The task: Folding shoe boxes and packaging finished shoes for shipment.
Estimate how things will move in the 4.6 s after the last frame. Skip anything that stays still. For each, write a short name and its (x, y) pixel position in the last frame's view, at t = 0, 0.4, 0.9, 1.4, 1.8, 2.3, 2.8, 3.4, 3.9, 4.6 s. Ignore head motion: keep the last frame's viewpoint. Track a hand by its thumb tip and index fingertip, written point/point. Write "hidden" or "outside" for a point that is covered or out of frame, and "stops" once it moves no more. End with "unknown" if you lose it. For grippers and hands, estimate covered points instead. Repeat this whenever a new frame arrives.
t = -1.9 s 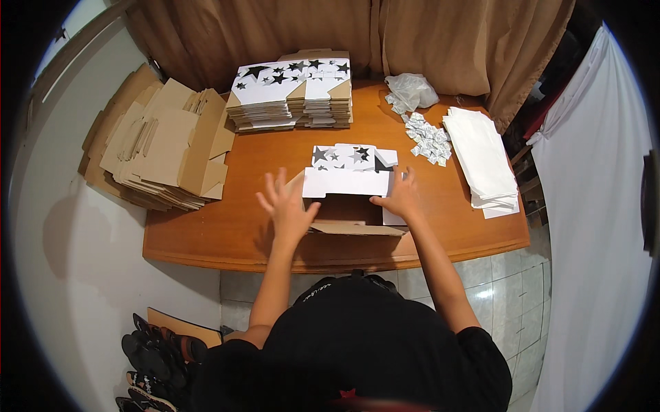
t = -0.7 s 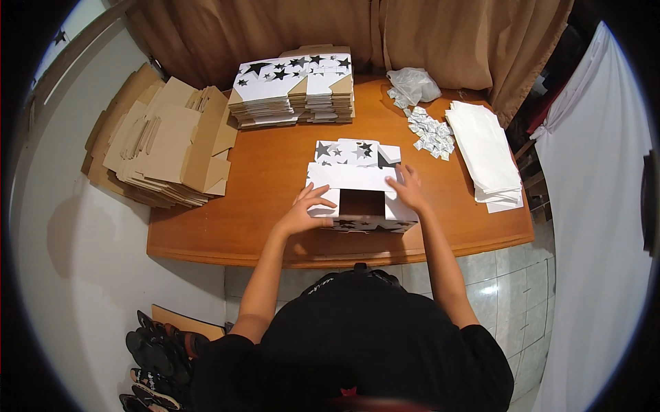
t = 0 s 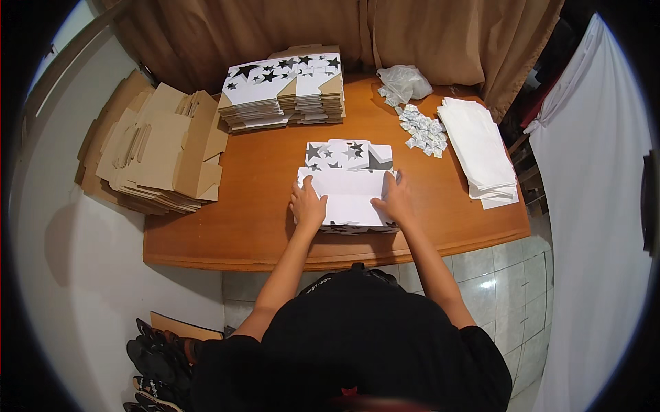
star-patterned shoe box: (349, 191) (349, 189) (345, 187) (335, 136) (348, 163) (358, 166) stops
white tissue paper sheet: (476, 145) (476, 145) (476, 145) (476, 145) (476, 145) (476, 145) (476, 145) (479, 145) (478, 149) (424, 135)
left hand: (324, 197)/(309, 178) (322, 197)/(301, 180) (310, 207)/(302, 210) (349, 179)/(323, 164) (396, 219)/(397, 210) (310, 182)/(303, 167) (323, 182)/(312, 167) (450, 188)/(451, 176) (458, 167)/(451, 173) (402, 148)/(402, 136)
right hand: (375, 201)/(389, 172) (373, 199)/(386, 173) (378, 183)/(400, 163) (384, 171)/(386, 162) (397, 175)/(391, 179) (394, 178)/(403, 166) (412, 169)/(418, 159) (467, 192)/(472, 183) (476, 184)/(478, 182) (435, 195)/(437, 189)

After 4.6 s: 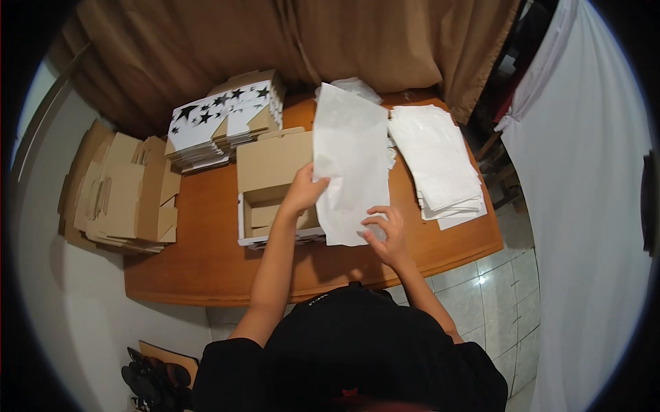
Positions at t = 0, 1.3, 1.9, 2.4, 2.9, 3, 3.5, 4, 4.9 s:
white tissue paper sheet: (351, 165) (290, 182) (289, 184) (283, 178) (278, 185) stops
left hand: (329, 181)/(331, 166) (312, 224)/(314, 225) (310, 225)/(308, 222) (269, 221)/(268, 211) (245, 308)/(241, 301) (240, 330)/(234, 324) (211, 411)/(206, 409) outside outside
right hand: (364, 233)/(366, 225) (297, 185)/(299, 165) (296, 188)/(297, 167) (285, 207)/(284, 186) (261, 300)/(255, 297) (256, 320)/(249, 319) (213, 395)/(207, 398) (181, 411)/outside outside

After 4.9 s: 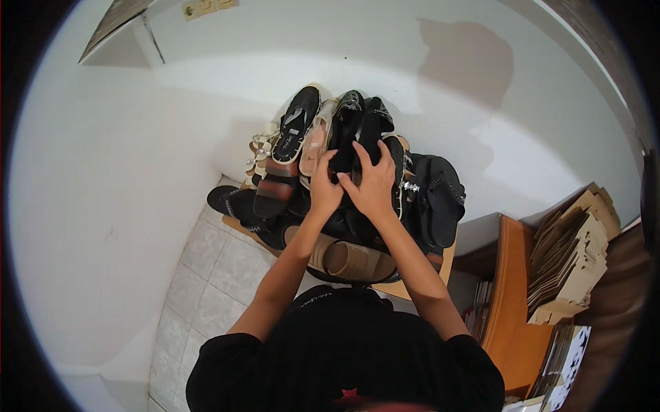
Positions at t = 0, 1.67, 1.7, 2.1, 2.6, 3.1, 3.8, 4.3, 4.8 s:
cream espadrille mule: (318, 140) (322, 135) (321, 136) (321, 136) (327, 135) (354, 120) (433, 225) (470, 305) (504, 376)
cream espadrille mule: (360, 158) (360, 158) (360, 158) (364, 153) (366, 151) (392, 148) (465, 201) (492, 317) (512, 390)
black embroidered mule: (345, 130) (423, 164) (422, 163) stops
black embroidered mule: (372, 130) (433, 177) (433, 176) (430, 179) (430, 179) (430, 179) (430, 179) hidden hidden
left hand: (345, 176)/(335, 155) (324, 178)/(313, 159) (324, 179)/(312, 160) (329, 175)/(313, 154) (335, 161)/(319, 143) (337, 165)/(333, 145) (384, 265)/(398, 220) (437, 333)/(449, 311) (484, 387)/(480, 390)
right hand: (343, 177)/(359, 142) (407, 204)/(428, 185) (407, 201)/(430, 182) (354, 199)/(371, 166) (354, 184)/(366, 157) (386, 178)/(397, 163) (403, 256)/(440, 247) (423, 339)/(458, 341) (459, 408)/(491, 407)

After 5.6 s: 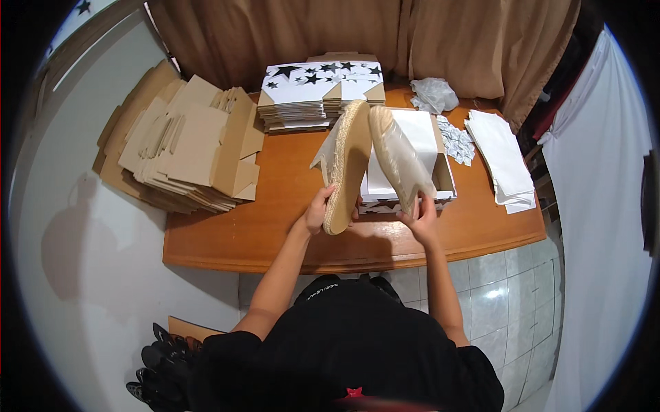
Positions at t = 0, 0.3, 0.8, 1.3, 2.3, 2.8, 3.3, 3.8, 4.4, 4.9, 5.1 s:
cream espadrille mule: (345, 165) (388, 150) (403, 154) (409, 149) (409, 153) (399, 164) (405, 176) (403, 176) (413, 169) stops
cream espadrille mule: (400, 161) (390, 195) (410, 182) (405, 179) (402, 160) (393, 172) (392, 183) (405, 186) (410, 178) stops
small white silica gel packet: hidden hidden hidden hidden hidden hidden hidden hidden hidden (449, 155) (443, 141)
left hand: (329, 180)/(357, 190) (356, 181)/(371, 187) (373, 182)/(388, 190) (396, 182)/(390, 178) (367, 187)/(362, 177) (351, 191)/(351, 175) (361, 193)/(352, 174) (383, 181)/(378, 170) (453, 191)/(446, 169) (439, 185)/(433, 169) (399, 165)/(392, 154)
right hand: (399, 213)/(414, 180) (431, 191)/(425, 162) (432, 166)/(422, 147) (432, 189)/(399, 143) (407, 178)/(414, 154) (404, 185)/(410, 162) (404, 188)/(404, 170) (407, 190)/(404, 162) (449, 166)/(450, 159) (449, 158)/(449, 155) (445, 144)/(444, 140)

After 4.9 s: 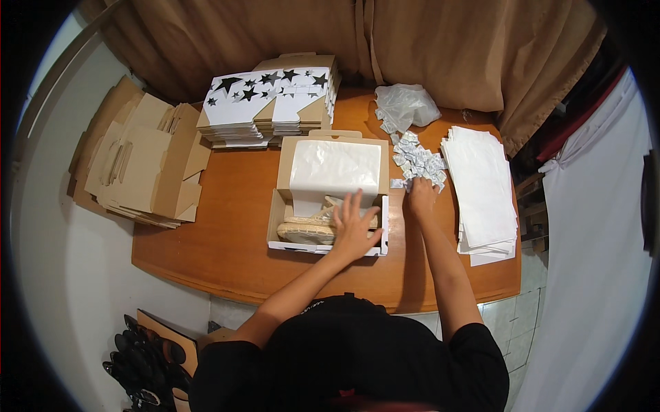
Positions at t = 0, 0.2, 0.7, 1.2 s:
small white silica gel packet: (415, 181) (400, 170) (348, 183) hidden
left hand: (379, 229)/(375, 208) (332, 201)/(325, 187) (301, 172)/(295, 161) (308, 170)/(303, 160)
right hand: (414, 185)/(415, 181) (402, 175)/(401, 168) (346, 189)/(350, 173) (374, 174)/(384, 164)

